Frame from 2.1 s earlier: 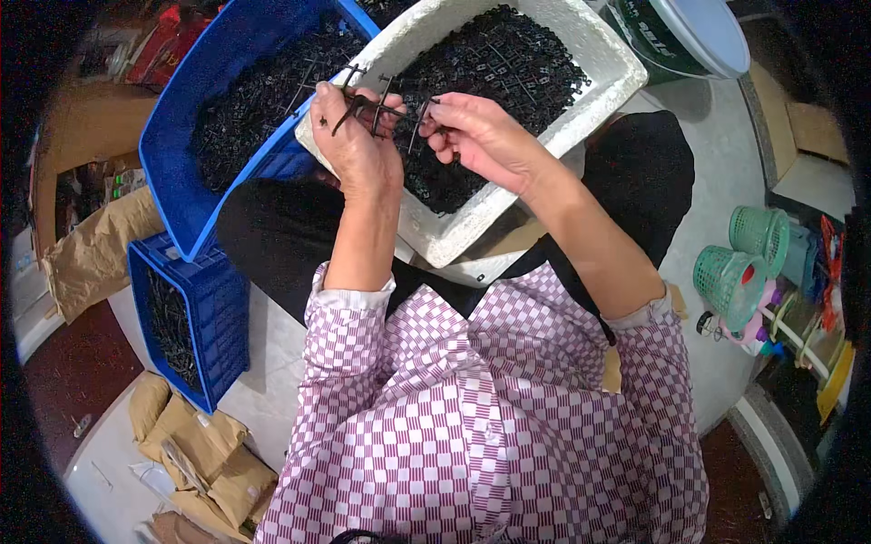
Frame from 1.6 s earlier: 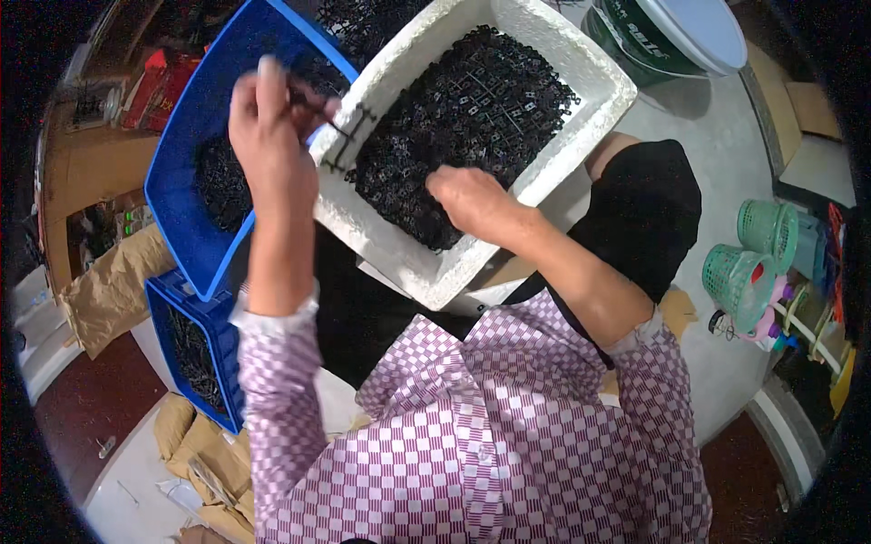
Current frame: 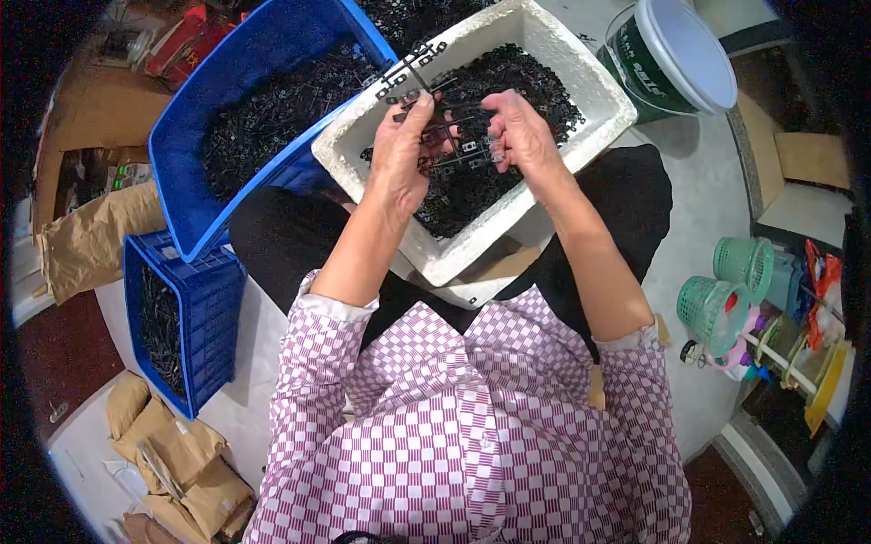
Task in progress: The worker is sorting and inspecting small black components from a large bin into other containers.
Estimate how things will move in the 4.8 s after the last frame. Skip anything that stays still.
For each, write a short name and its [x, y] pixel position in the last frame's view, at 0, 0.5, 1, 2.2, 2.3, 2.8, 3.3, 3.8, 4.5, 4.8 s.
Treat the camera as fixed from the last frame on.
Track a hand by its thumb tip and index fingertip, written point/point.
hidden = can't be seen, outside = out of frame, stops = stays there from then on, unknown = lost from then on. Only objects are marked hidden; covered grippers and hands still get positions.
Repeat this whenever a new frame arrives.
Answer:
black plastic sprue frame: [440, 112] [447, 112] [459, 129] [465, 146] [463, 145] [464, 147] [464, 143] [445, 128] [408, 116] [423, 111]
left hand: [427, 95]/[437, 100] [432, 95]/[447, 106] [455, 115]/[466, 129] [463, 133]/[466, 148] [464, 134]/[466, 150] [466, 141]/[466, 158] [464, 128]/[467, 143] [438, 105]/[445, 117] [386, 91]/[397, 99] [410, 92]/[417, 102]
right hand: [512, 93]/[484, 114] [486, 93]/[482, 109] [511, 68]/[480, 90] [483, 98]/[488, 95] [487, 100]/[491, 94] [484, 101]/[483, 117] [519, 80]/[509, 84] [453, 122]/[450, 126] [453, 140]/[447, 140] [457, 128]/[461, 122]

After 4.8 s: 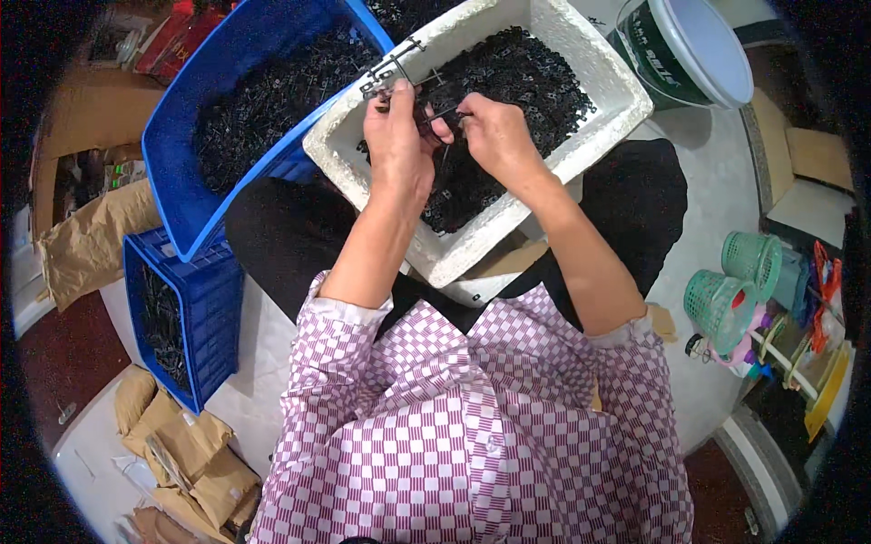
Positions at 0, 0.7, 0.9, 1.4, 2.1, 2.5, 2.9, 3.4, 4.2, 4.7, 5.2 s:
black plastic sprue frame: [419, 102] [413, 107] [431, 105] [420, 106] [534, 95] [480, 161] [454, 135] [468, 126] [452, 126] [456, 119] [462, 147]
left hand: [404, 83]/[412, 93] [398, 85]/[409, 94] [423, 83]/[430, 94] [384, 88]/[403, 94] [419, 107]/[421, 84] [479, 119]/[486, 128] [417, 86]/[432, 99] [438, 78]/[453, 92] [414, 86]/[428, 96] [432, 93]/[442, 105] [430, 88]/[443, 102]
right hand: [457, 118]/[461, 112] [443, 127]/[440, 120] [452, 116]/[452, 113] [472, 106]/[469, 107] [541, 78]/[524, 88] [476, 135]/[476, 146] [508, 59]/[484, 77] [476, 47]/[470, 62] [439, 88]/[439, 91] [462, 73]/[456, 85] [518, 27]/[497, 44]

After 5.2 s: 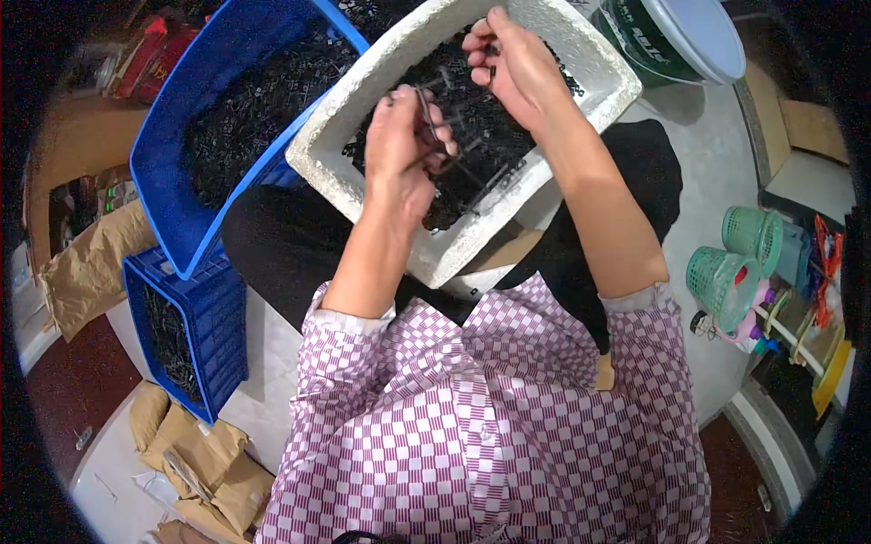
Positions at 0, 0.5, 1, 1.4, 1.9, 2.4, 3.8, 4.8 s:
black plastic sprue frame: [446, 143] [417, 116] [428, 77] [419, 83] [416, 84] [389, 86] [396, 68] hidden
left hand: [407, 86]/[423, 98] [355, 82]/[382, 84] [389, 77]/[427, 79] [430, 90]/[426, 99] [433, 96]/[428, 108] [393, 85]/[397, 98] [409, 82]/[404, 95] [210, 175]/[217, 174]
right hand: [494, 13]/[474, 33] [437, 83]/[436, 101] [455, 54]/[456, 66] [489, 26]/[476, 40] [430, 78]/[433, 81] [433, 93]/[429, 98] [447, 132]/[443, 130] [432, 206]/[420, 193]

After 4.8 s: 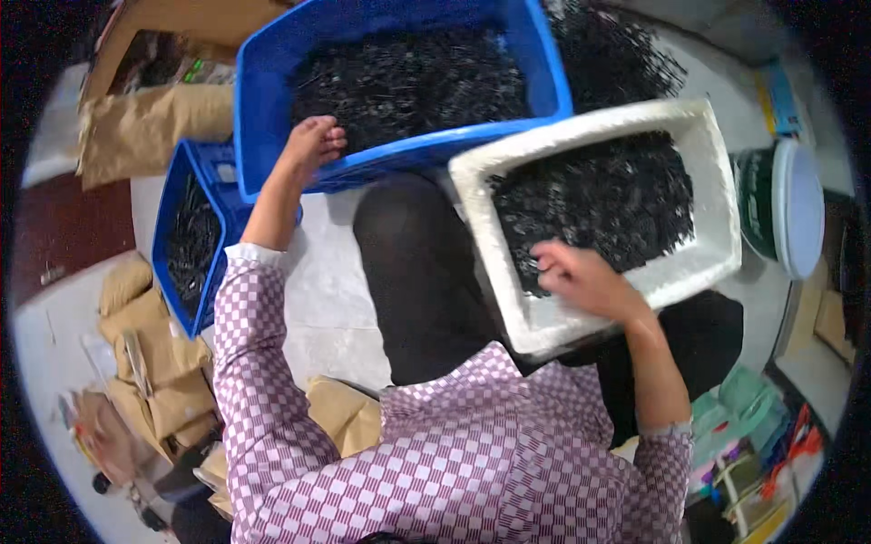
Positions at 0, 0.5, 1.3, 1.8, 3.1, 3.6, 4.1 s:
bunch of black plastic sprues: hidden hidden [449, 79] [405, 77] [659, 209] [657, 215] [651, 216]
left hand: [331, 115]/[336, 116] [369, 115]/[365, 110] [452, 78]/[475, 67] [410, 74]/[427, 65] [616, 197]/[590, 152] [621, 202]/[605, 175] [631, 227]/[619, 197]
right hand: [552, 278]/[545, 260] [613, 221]/[608, 200] [610, 222]/[609, 198] [605, 225]/[605, 201] [724, 198]/[718, 185] [672, 197]/[674, 185] [668, 199]/[665, 183]

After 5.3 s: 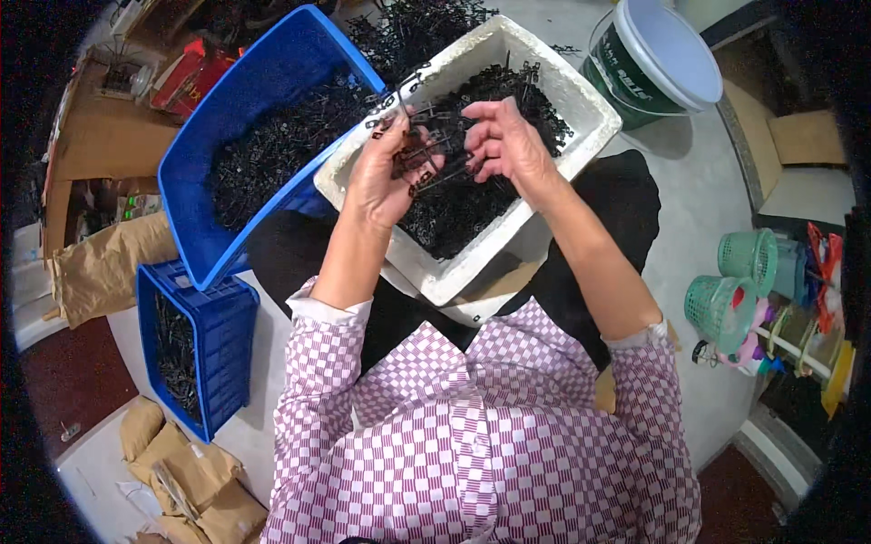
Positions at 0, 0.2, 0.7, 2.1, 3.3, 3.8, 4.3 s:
black plastic sprue frame: [419, 133] [426, 126] [439, 126] [466, 150] [468, 168] [434, 140] [458, 136]
left hand: [398, 115]/[408, 112] [413, 109]/[422, 111] [434, 108]/[439, 117] [454, 144]/[455, 153] [475, 152]/[470, 158] [428, 120]/[433, 132] [461, 126]/[460, 132]
right hand: [492, 104]/[470, 116] [460, 124]/[455, 121] [476, 103]/[472, 116] [539, 72]/[528, 82] [484, 96]/[482, 113] [456, 128]/[453, 136] [470, 115]/[470, 123]

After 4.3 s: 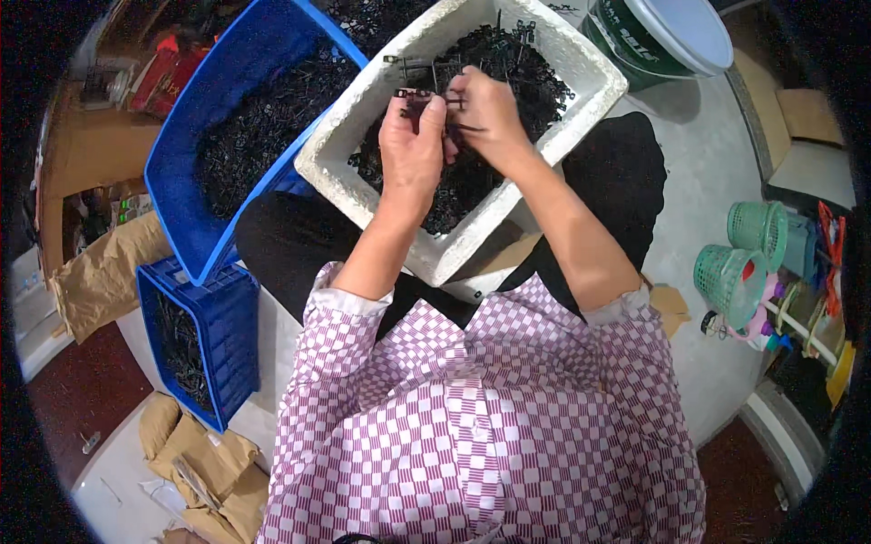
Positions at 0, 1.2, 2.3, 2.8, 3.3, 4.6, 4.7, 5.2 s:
black plastic sprue frame: [438, 106] [370, 113] [419, 137] [415, 102] [397, 127] [445, 135] [444, 136] [432, 144]
left hand: [438, 96]/[439, 102] [342, 83]/[358, 90] [408, 115]/[415, 116] [380, 89]/[389, 82] [358, 95]/[369, 103] [441, 114]/[445, 129] [443, 116]/[447, 130] [418, 115]/[424, 127]
right hand: [451, 82]/[452, 90] [440, 92]/[436, 92] [426, 109]/[424, 107] [452, 82]/[443, 83] [424, 101]/[423, 106] [453, 61]/[458, 68] [454, 62]/[455, 74] [496, 46]/[481, 54]

